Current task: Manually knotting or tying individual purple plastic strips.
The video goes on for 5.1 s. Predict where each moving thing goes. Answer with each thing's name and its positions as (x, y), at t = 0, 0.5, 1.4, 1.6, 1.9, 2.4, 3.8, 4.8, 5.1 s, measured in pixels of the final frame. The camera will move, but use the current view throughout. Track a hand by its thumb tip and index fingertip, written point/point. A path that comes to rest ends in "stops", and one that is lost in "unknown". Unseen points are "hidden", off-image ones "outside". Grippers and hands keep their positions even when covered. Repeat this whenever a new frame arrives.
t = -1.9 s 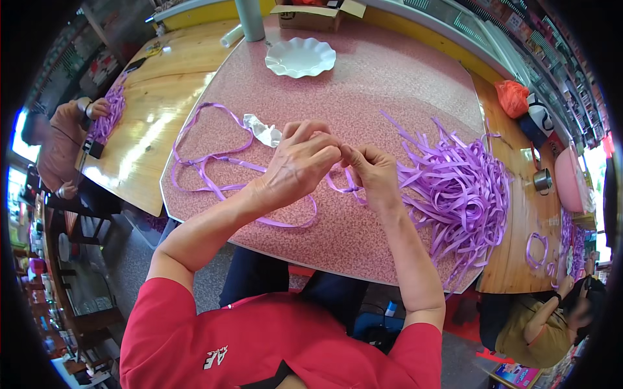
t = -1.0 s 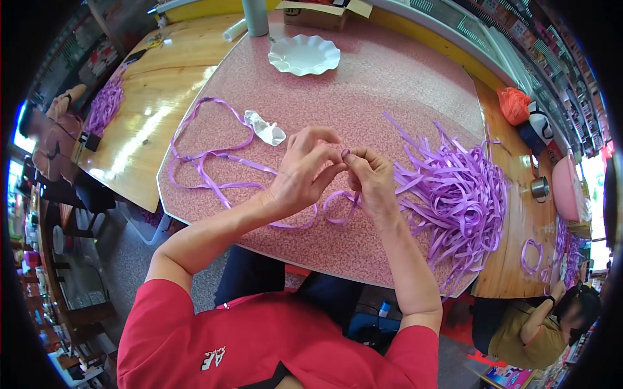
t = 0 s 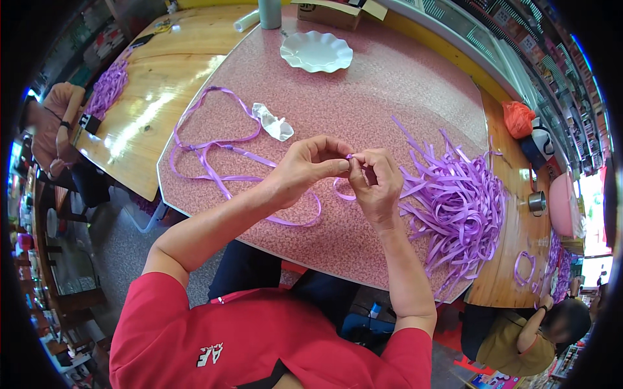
purple ribbon strip: (347, 181) (343, 176) (352, 197) (353, 197) (355, 196) (354, 195) (322, 236) (396, 182) (368, 165)
left hand: (346, 158)/(349, 154) (351, 153)/(343, 133) (346, 160)/(354, 151) (346, 161)/(349, 152) (347, 162)/(342, 156) (346, 158)/(341, 156) (302, 238)/(300, 228) (283, 159)/(290, 159) (239, 141)/(245, 140)
right hand: (352, 161)/(359, 158) (357, 159)/(363, 159) (368, 154)/(364, 164) (368, 155)/(362, 163) (359, 161)/(355, 159) (354, 163)/(353, 157) (330, 233)/(341, 236) (563, 216)/(559, 211) (551, 216)/(547, 212)

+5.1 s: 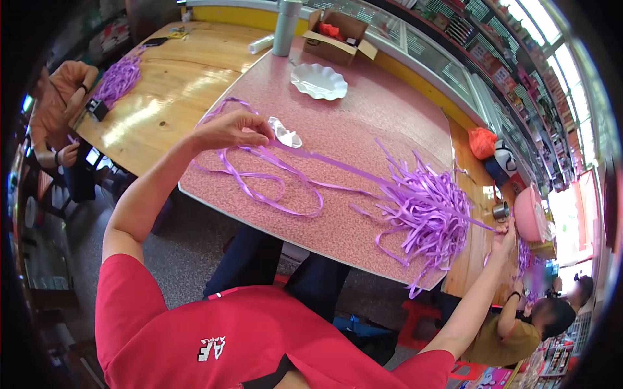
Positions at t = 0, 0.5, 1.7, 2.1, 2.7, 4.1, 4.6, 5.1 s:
purple ribbon strip: (360, 173) (315, 173) (392, 211) (389, 203) (367, 157) (361, 166) stops
left hand: (268, 141)/(270, 142) (300, 134)/(300, 136) (437, 210)/(429, 205) (385, 198)/(382, 197) (345, 140)/(340, 141) (349, 169)/(356, 159) (350, 170)/(354, 164) (345, 168)/(349, 162)
right hand: (514, 216)/(510, 213) (455, 189)/(456, 184) (393, 224)/(386, 224) (394, 213)/(389, 203) (360, 165)/(363, 160) (361, 169)/(358, 169) stops

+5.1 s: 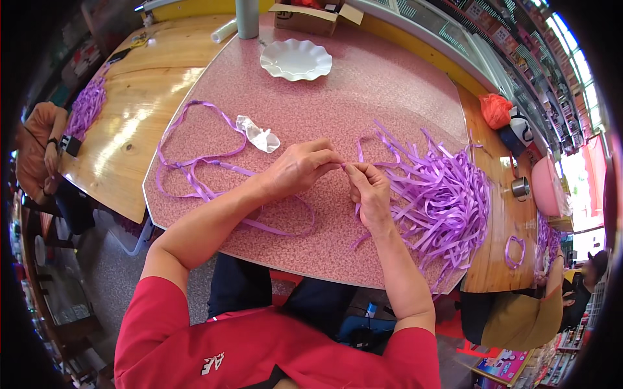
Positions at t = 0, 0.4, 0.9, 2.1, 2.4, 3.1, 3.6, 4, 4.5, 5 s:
purple ribbon strip: (357, 163) (358, 161) (365, 200) (350, 261) (354, 266) (303, 214) (333, 264) (326, 201) (329, 199) (328, 194)
left hand: (335, 167)/(339, 159) (336, 169)/(333, 163) (326, 194)/(323, 183) (314, 223)/(314, 220) (317, 232)/(320, 230) (287, 221)/(287, 223) (304, 229)/(305, 228) (316, 216)/(312, 211) (316, 188)/(320, 188) (326, 198)/(330, 188)
right hand: (351, 167)/(347, 167) (345, 171)/(344, 164) (341, 193)/(340, 190) (332, 210)/(329, 220) (338, 214)/(335, 221) (317, 211)/(310, 210) (322, 211)/(318, 220) (330, 198)/(327, 192) (333, 198)/(331, 195) (335, 198)/(333, 192)

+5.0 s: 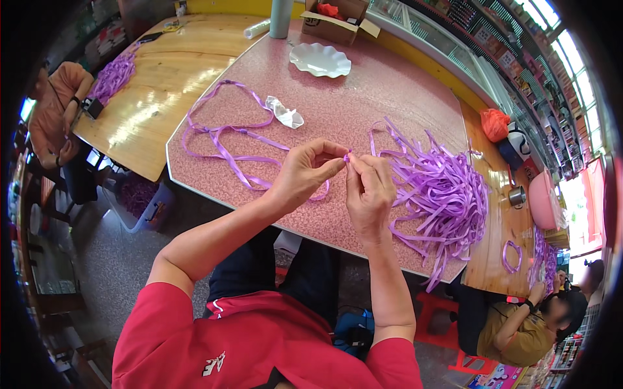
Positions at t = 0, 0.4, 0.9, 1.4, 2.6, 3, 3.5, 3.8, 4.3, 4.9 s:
purple ribbon strip: (347, 159) (350, 161) (346, 158) (350, 163) (362, 221) (370, 224) (369, 220) (368, 225) (330, 180) (352, 190)
left hand: (345, 161)/(348, 156) (348, 164)/(347, 157) (343, 159)/(343, 155) (343, 163)/(341, 153) (340, 172)/(338, 165) (340, 175)/(339, 168) (341, 180)/(343, 169) (346, 187)/(352, 173) (300, 183)/(294, 184) (252, 148)/(245, 149)
right hand: (352, 164)/(352, 155) (356, 166)/(355, 157) (351, 165)/(353, 158) (357, 163)/(352, 162) (351, 177)/(351, 172) (353, 177)/(351, 172) (359, 180)/(356, 175) (356, 183)/(354, 183) (345, 190)/(345, 189) (426, 223)/(428, 216)

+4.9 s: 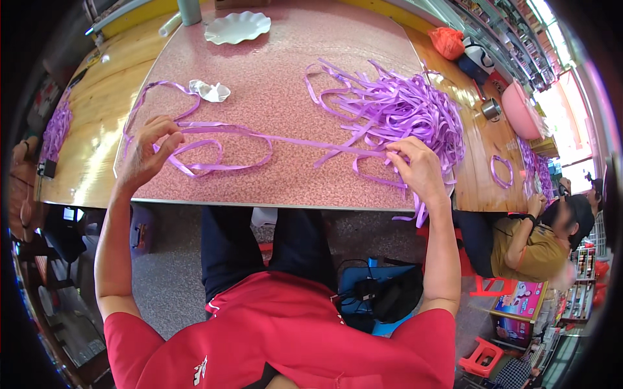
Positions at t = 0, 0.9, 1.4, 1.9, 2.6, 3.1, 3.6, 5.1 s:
purple ribbon strip: (297, 142) (306, 143) (327, 132) (283, 94) (253, 108) (294, 128) (301, 141) (278, 150)
left hand: (181, 138)/(176, 141) (168, 125)/(167, 133) (293, 152)/(314, 105) (223, 100)/(222, 105) (110, 114)/(119, 118) (231, 139)/(245, 137) (369, 135)/(396, 139) (252, 89)/(273, 94)
right hand: (395, 154)/(395, 146) (408, 172)/(409, 164) (347, 143)/(339, 139) (359, 105)/(356, 106) (425, 138)/(422, 141) (410, 129)/(399, 121) (375, 166)/(376, 144) (477, 173)/(474, 159)

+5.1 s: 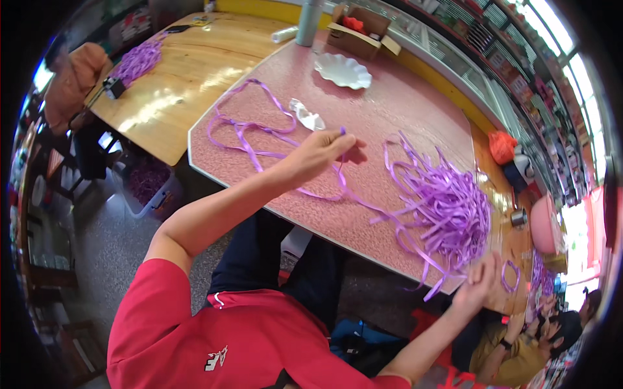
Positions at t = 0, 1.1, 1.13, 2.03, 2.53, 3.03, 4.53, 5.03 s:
purple ribbon strip: (349, 193) (380, 214) (380, 214) (384, 215) (383, 214) (382, 215) (374, 229) (374, 231)
left hand: (352, 136)/(362, 146) (382, 194)/(385, 192) (382, 193)/(385, 191) (384, 201)/(386, 197) (384, 201)/(380, 196) (378, 204)/(376, 199) (379, 206)/(378, 195) (381, 201)/(370, 201)
right hand: (490, 263)/(491, 252) (400, 198)/(398, 184) (403, 199)/(400, 183) (395, 204)/(396, 195) (394, 204)/(395, 197) (387, 207)/(390, 201) (390, 206)/(389, 198) (379, 207)/(383, 203)

